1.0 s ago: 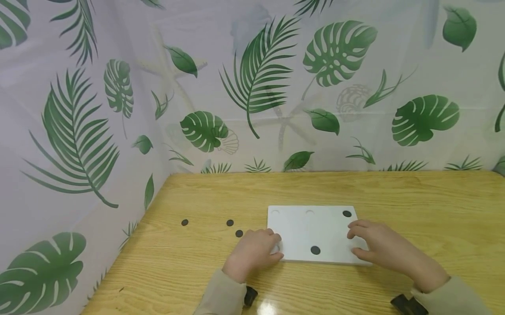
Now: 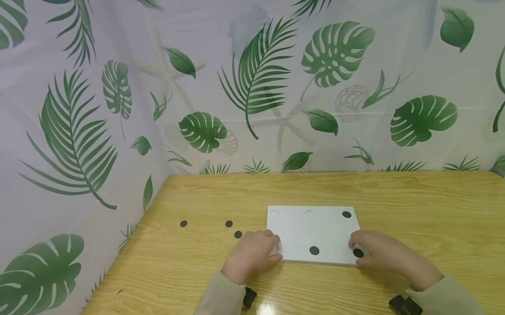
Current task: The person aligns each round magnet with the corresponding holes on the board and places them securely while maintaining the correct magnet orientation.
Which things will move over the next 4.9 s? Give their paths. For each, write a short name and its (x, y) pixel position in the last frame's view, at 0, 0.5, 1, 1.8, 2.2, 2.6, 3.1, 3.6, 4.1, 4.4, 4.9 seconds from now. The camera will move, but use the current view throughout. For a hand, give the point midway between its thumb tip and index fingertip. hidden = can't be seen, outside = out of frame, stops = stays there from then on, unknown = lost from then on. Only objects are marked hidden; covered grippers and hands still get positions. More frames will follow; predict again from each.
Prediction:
round black magnet: (238, 234) (238, 234) (238, 234) (238, 234) (238, 234) (238, 234) (238, 234) (240, 234) (240, 236) (240, 240) (241, 245)
left hand: (285, 242) (285, 242) (285, 243) (276, 234) (268, 227) (263, 225) (253, 224) (249, 226) (248, 232) (250, 236) (247, 240)

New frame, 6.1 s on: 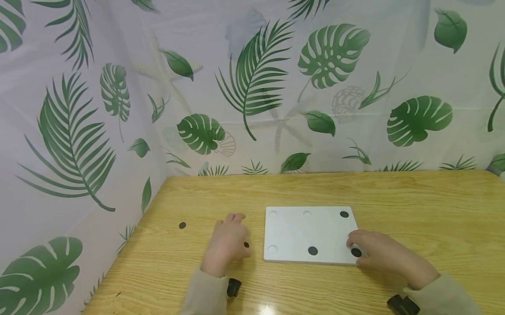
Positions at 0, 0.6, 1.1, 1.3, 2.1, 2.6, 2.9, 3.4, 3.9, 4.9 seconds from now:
round black magnet: (246, 245) (254, 247) (260, 248) (263, 246) (278, 229) (289, 220) (297, 219) (303, 217) (311, 215) (311, 215)
left hand: (251, 241) (258, 243) (267, 246) (267, 243) (281, 225) (291, 218) (299, 217) (305, 212) (313, 211) (315, 208)

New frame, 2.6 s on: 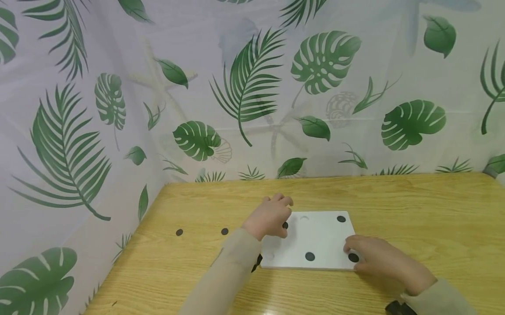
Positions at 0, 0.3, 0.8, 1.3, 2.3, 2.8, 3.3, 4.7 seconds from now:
round black magnet: (285, 226) (293, 224) (300, 222) (307, 220) stops
left hand: (287, 223) (295, 222) (302, 217) (310, 215) (312, 213) (311, 214) (305, 215) (245, 227)

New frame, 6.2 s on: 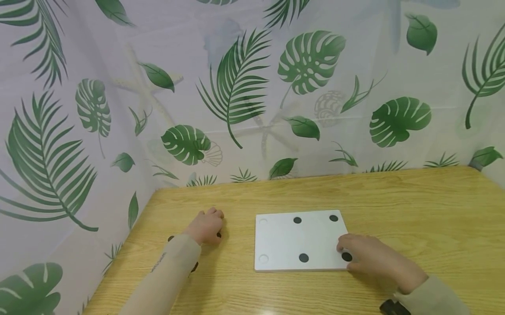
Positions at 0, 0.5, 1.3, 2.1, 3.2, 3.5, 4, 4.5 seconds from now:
round black magnet: (219, 234) (218, 237) (219, 240) (235, 242) (256, 252) (259, 254) (263, 257) (264, 258)
left hand: (227, 230) (227, 232) (227, 234) (241, 236) (261, 245) (264, 247) (265, 249) (266, 250)

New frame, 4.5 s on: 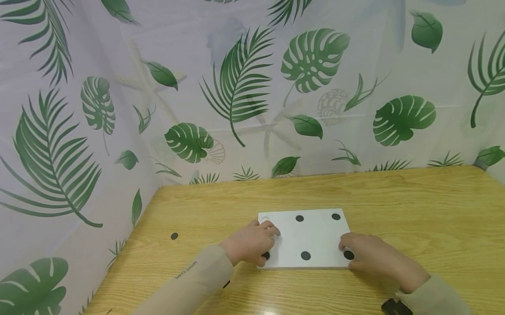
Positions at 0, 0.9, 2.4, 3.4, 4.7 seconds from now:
left hand: (269, 248) (269, 247) (266, 244) (233, 230) (200, 227)

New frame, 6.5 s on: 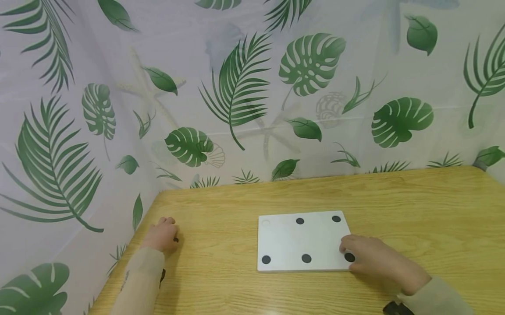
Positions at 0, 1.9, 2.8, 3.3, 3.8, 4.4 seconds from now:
round black magnet: (176, 240) (223, 224) (252, 222) (260, 222) (264, 221) (266, 221)
left hand: (190, 233) (232, 220) (258, 218) (264, 218) (269, 217) (272, 216)

